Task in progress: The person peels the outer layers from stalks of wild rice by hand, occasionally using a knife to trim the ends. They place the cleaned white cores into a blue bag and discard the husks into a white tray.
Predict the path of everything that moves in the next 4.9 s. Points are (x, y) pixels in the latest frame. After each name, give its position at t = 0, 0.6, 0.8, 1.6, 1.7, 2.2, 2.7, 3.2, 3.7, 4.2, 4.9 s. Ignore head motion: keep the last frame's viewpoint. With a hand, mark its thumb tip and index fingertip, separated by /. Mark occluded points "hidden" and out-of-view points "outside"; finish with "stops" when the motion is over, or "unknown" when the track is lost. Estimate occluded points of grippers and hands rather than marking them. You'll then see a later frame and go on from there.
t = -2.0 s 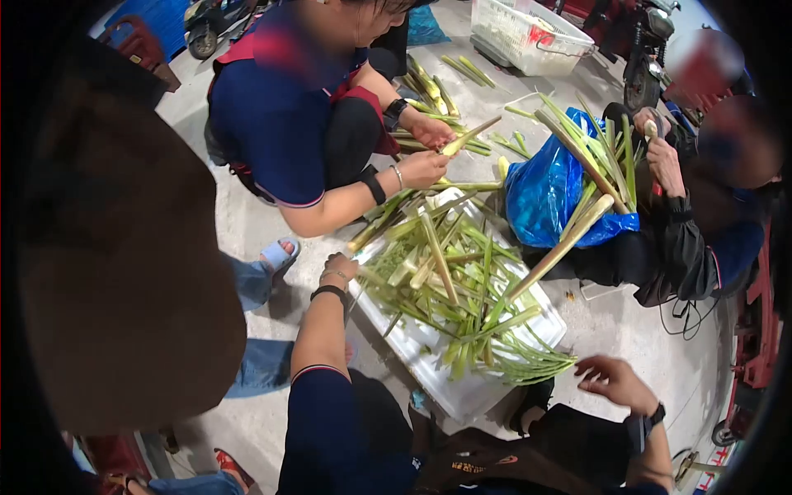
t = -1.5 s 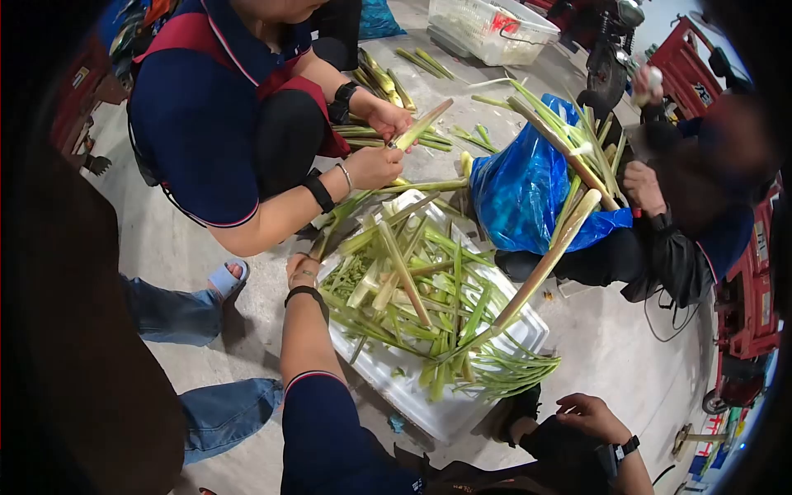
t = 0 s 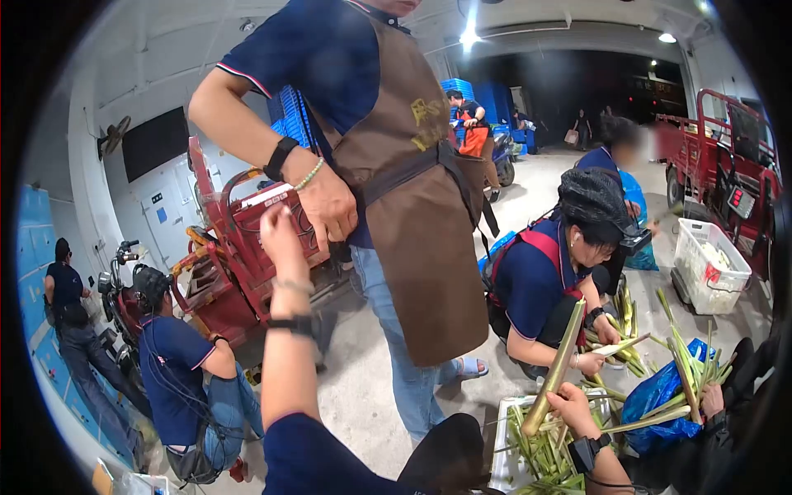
wild rice stalk with white core: (556, 368) (559, 370) (571, 363) (602, 428) (599, 433) (590, 450) (610, 441) (609, 436) (605, 434) (598, 445) (588, 421)
left hand: (287, 210)/(289, 207) (307, 231)/(310, 233) (430, 337)/(431, 322) (574, 458)/(571, 456) (573, 462)/(569, 459) (570, 467)/(566, 470) (576, 462)/(572, 461) (576, 452)/(571, 457) (575, 449)/(574, 453) (575, 452)/(568, 455) (564, 435)/(567, 440)
right hand: (548, 394)/(548, 392) (550, 395)/(553, 386) (559, 392)/(560, 385) (582, 450)/(589, 448) (581, 455)/(589, 454) (579, 465)/(584, 461) (587, 459)/(589, 458) (588, 454)/(589, 454) (577, 453)/(579, 450) (580, 457)/(582, 454) (571, 439)/(586, 438)

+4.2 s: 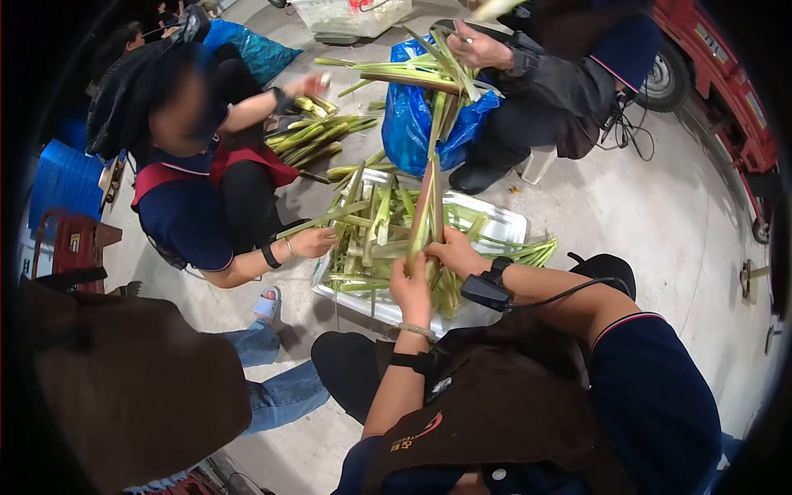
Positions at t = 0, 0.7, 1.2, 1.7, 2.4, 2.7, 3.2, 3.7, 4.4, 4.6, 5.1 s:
wild rice stalk with white core: (426, 223) (386, 227) (401, 213) (431, 198) (428, 195) (405, 189) (379, 211) (391, 200) (446, 200) (440, 202) (433, 203)
left hand: (418, 254)/(418, 261) (386, 265)/(396, 261) (388, 255)/(398, 253) (410, 243)/(406, 242) (407, 241)/(399, 238) (395, 232)/(397, 226) (373, 214)/(389, 221) (394, 241)/(392, 234) (431, 251)/(418, 241) (425, 254)/(417, 242) (420, 251)/(417, 244)
right hand: (428, 247)/(426, 242) (398, 259)/(406, 235) (397, 242)/(393, 234) (414, 230)/(410, 228) (420, 219)/(420, 213) (415, 211)/(408, 218) (428, 205)/(429, 223) (434, 231)/(445, 217) (437, 235)/(432, 236) (434, 235)/(428, 237) (420, 241)/(417, 237)

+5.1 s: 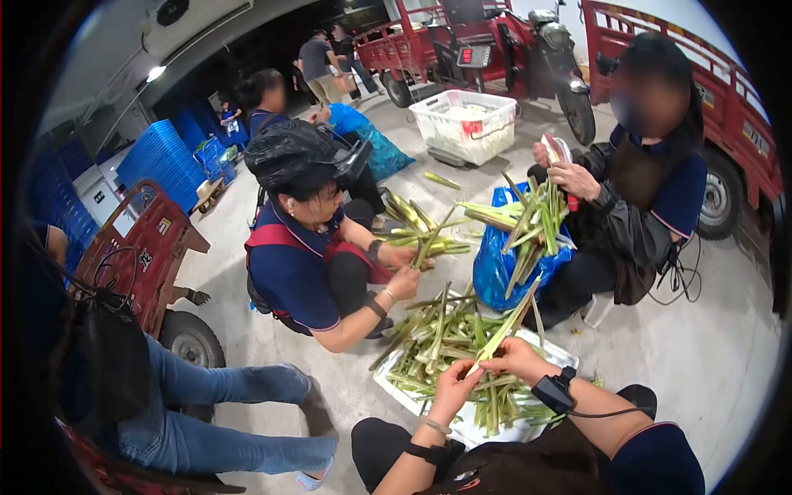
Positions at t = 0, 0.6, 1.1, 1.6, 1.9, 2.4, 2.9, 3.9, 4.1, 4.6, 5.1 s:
wild rice stalk with white core: (500, 335) (503, 339) (484, 353) (447, 359) (472, 360) (472, 359) (479, 371) (465, 361) (472, 357) (482, 364) (481, 371)
left hand: (480, 371)/(480, 364) (484, 373)/(479, 366) (449, 355)/(457, 350) (433, 347)/(448, 343) (460, 351)/(471, 348) (461, 349)/(474, 341) (472, 359)/(483, 353) (473, 363)/(469, 348) (482, 366)/(475, 348) (490, 375)/(482, 354) (486, 380)/(482, 356)
right hand: (483, 363)/(481, 359) (490, 363)/(485, 359) (493, 351)/(488, 349) (481, 382)/(491, 377) (479, 379)/(484, 365) (480, 371)/(483, 364) (484, 371)/(490, 366) (482, 367)/(483, 362) (486, 355)/(488, 351) (488, 358)/(491, 359) (489, 363)/(491, 360)

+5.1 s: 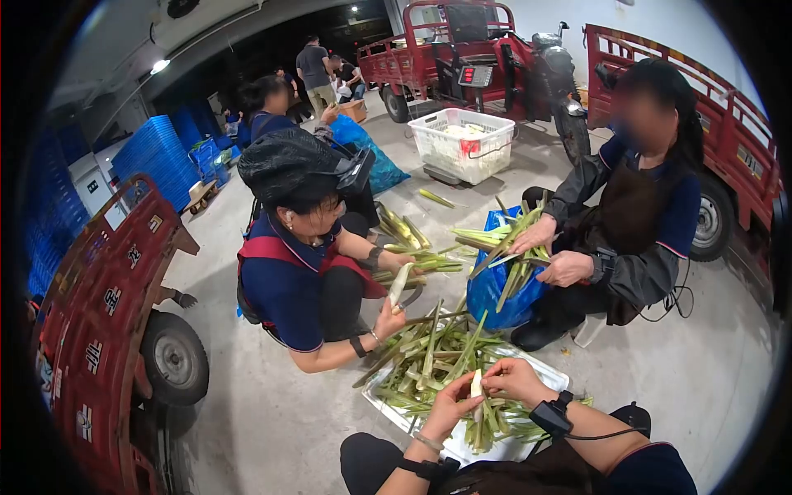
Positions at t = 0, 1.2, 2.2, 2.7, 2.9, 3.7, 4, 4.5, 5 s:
wild rice stalk with white core: (476, 390) (479, 384) (455, 378) (441, 374) (451, 374) (442, 365) (455, 365) (472, 364) (544, 232)
left hand: (481, 399)/(477, 374) (481, 387)/(475, 368) (464, 385)/(458, 370) (436, 380)/(434, 359) (456, 381)/(453, 362) (438, 366)/(435, 353) (450, 371)/(444, 352) (460, 364)/(462, 359) (476, 382)/(475, 378)
right hand: (485, 381)/(487, 379) (480, 379)/(484, 375) (472, 396)/(477, 387) (468, 394)/(467, 383) (467, 392)/(469, 386) (479, 401)/(481, 393) (484, 379)/(484, 368) (486, 370)/(483, 355) (541, 236)/(545, 230)

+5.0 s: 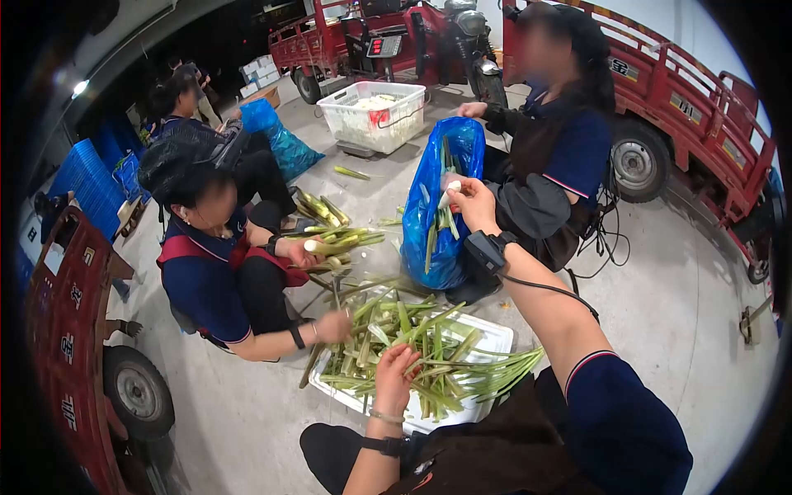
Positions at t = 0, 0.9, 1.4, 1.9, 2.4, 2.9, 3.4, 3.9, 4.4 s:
wild rice stalk with white core: (452, 187) (450, 208) (445, 210) (453, 214) (459, 207) (460, 213) (461, 218) (454, 213) (477, 193)
left hand: (406, 350)/(405, 346) (381, 375)/(379, 373) (415, 377)/(414, 374) (417, 375)/(415, 373) (486, 392)/(481, 365) (505, 395)/(508, 363) (496, 378)/(496, 360) (505, 356)/(501, 332) (420, 379)/(407, 349)
right hand: (448, 191)/(453, 184) (450, 203)/(455, 197) (448, 202)/(451, 201) (459, 205)/(462, 204) (463, 199)/(465, 198) (471, 209)/(473, 209) (469, 212)/(470, 210) (464, 206)/(465, 202) (498, 189)/(494, 191)

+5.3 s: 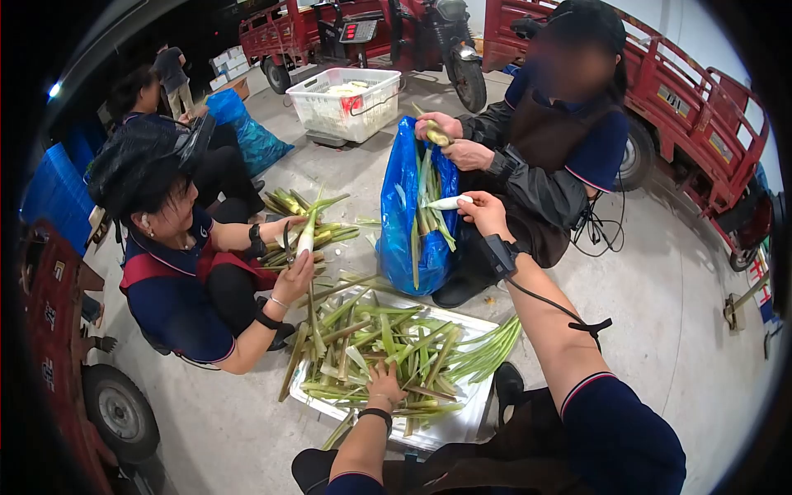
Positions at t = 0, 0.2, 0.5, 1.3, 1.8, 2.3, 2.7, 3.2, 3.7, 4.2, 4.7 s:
wild rice stalk with white core: (448, 203) (442, 209) (437, 210) (432, 208) (432, 208) (432, 208) (432, 208) hidden hidden hidden hidden
thick green-brown wild rice stalk: hidden hidden hidden hidden hidden hidden hidden hidden hidden (344, 292) (350, 317)
right hand: (458, 204)/(460, 196) (452, 214)/(455, 204) (447, 224)/(450, 209) (357, 293)/(360, 281) (343, 278)/(350, 269) (324, 263)/(326, 252) (335, 260)/(336, 249) (337, 272)/(336, 260) unknown

